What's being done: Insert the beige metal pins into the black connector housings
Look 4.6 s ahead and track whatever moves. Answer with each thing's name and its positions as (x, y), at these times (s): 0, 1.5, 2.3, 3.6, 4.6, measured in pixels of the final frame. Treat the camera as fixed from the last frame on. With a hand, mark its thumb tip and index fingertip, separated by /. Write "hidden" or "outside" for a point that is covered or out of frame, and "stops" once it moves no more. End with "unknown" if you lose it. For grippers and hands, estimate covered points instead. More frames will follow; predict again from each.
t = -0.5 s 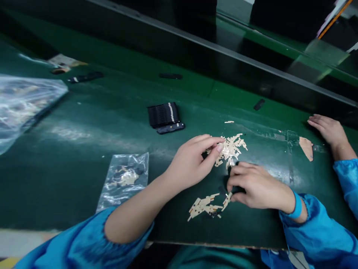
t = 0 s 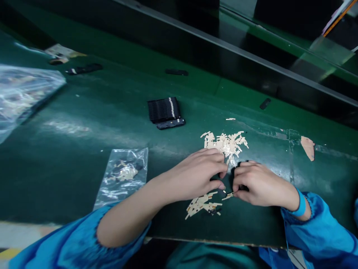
small beige-backed metal contact strip: (229, 196) (232, 159) (232, 160) (238, 161) (235, 153)
left hand: (223, 185)/(218, 184) (225, 154)/(233, 158) (232, 165)/(231, 171) (224, 161)/(224, 161) (230, 157)/(228, 166)
right hand: (238, 192)/(238, 197) (234, 158)/(233, 162) (236, 164)/(237, 170) (231, 161)/(236, 168) (237, 160)/(227, 154)

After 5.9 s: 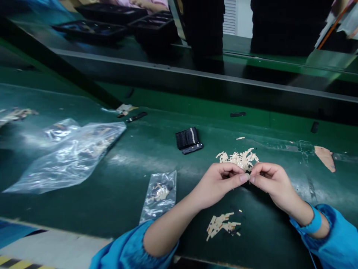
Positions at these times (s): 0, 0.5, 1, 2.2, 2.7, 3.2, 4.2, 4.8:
small beige-backed metal contact strip: (248, 176) (247, 173) (245, 175) (246, 177) (246, 176) (246, 176) (246, 176) (248, 167)
black plastic housing: hidden hidden hidden hidden hidden (203, 160) (208, 157) (237, 166)
black plastic housing with silver marks: (192, 149) (196, 148) (195, 149) (204, 158) (205, 156) hidden hidden (184, 167)
left hand: (248, 177)/(245, 183) (206, 149)/(207, 146) (189, 153)/(191, 146) (191, 158)/(186, 156) (206, 162)/(205, 149) (202, 173)/(187, 174) (212, 155)/(200, 161) (243, 172)/(245, 168)
right hand: (247, 179)/(249, 182) (246, 173)/(248, 176) (246, 176)/(247, 176) (246, 175)/(247, 177) (246, 176)/(247, 177) (246, 176)/(247, 177) (246, 175)/(247, 176) (249, 166)/(250, 168)

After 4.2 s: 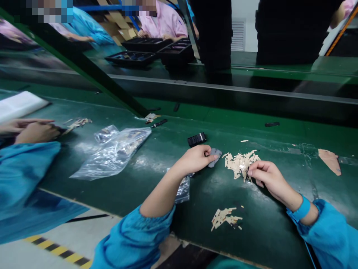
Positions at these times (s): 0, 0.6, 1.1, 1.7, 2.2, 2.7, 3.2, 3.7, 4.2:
small beige-backed metal contact strip: (248, 174) (250, 166) (249, 166) (248, 164) (249, 165) (249, 165) (249, 166) hidden hidden
black plastic housing: (215, 157) (240, 165) (238, 160) (241, 161) (243, 167) stops
left hand: (218, 155)/(208, 160) (245, 170)/(247, 167) (243, 165)/(243, 156) (244, 163)/(247, 161) (245, 176)/(248, 157) stops
right hand: (248, 173)/(248, 174) (250, 165)/(251, 167) (247, 166)/(248, 168) (247, 167)/(249, 171) (249, 164)/(249, 168) (249, 165)/(250, 168) (248, 166)/(249, 168) stops

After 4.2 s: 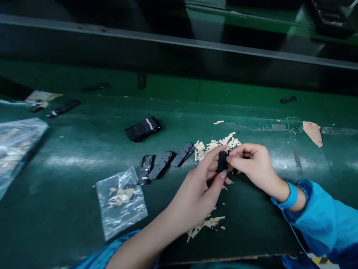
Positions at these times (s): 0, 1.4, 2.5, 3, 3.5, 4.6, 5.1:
black plastic housing: (222, 161) (221, 161) (218, 160) (220, 161) (221, 162) (214, 156) (218, 160)
left hand: (224, 171)/(228, 147) (223, 173)/(227, 148) (220, 171)/(224, 145) (221, 172)/(227, 147) (223, 173)/(229, 149) (215, 166)/(220, 144) (218, 171)/(225, 145)
right hand: (228, 161)/(229, 159) (228, 163)/(229, 158) (227, 161)/(230, 154) (221, 164)/(228, 163) (223, 166)/(230, 168) stops

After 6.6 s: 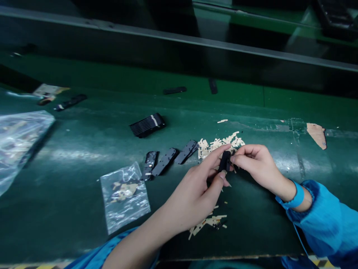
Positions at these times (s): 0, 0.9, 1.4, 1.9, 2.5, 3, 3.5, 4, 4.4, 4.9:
right hand: (230, 160)/(235, 168) (230, 159)/(236, 169) (229, 163)/(234, 166) (231, 160)/(237, 168) (228, 162)/(233, 166) (228, 164)/(233, 166) (229, 164)/(234, 167) (226, 167)/(232, 164) (225, 166)/(235, 160) (224, 166)/(234, 164)

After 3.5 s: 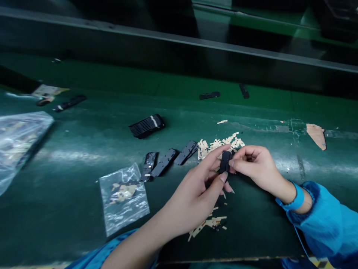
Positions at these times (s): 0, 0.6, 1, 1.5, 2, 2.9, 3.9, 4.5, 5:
black plastic housing: (225, 162) (225, 162) (227, 159) (228, 163) (227, 165) (230, 168) (242, 184) (270, 108) (282, 74)
left hand: (225, 174)/(231, 147) (226, 173)/(230, 146) (224, 175)/(232, 148) (227, 172)/(233, 146) (225, 167)/(232, 146) (231, 161)/(239, 152) (231, 176)/(232, 188) (214, 147)/(217, 138) (225, 188)/(226, 188)
right hand: (229, 165)/(234, 168) (226, 168)/(232, 165) (225, 167)/(235, 161) (224, 168)/(234, 165) (226, 164)/(234, 164) (223, 172)/(236, 171) (236, 184)/(241, 180) (246, 147)/(250, 150) (237, 188)/(237, 189)

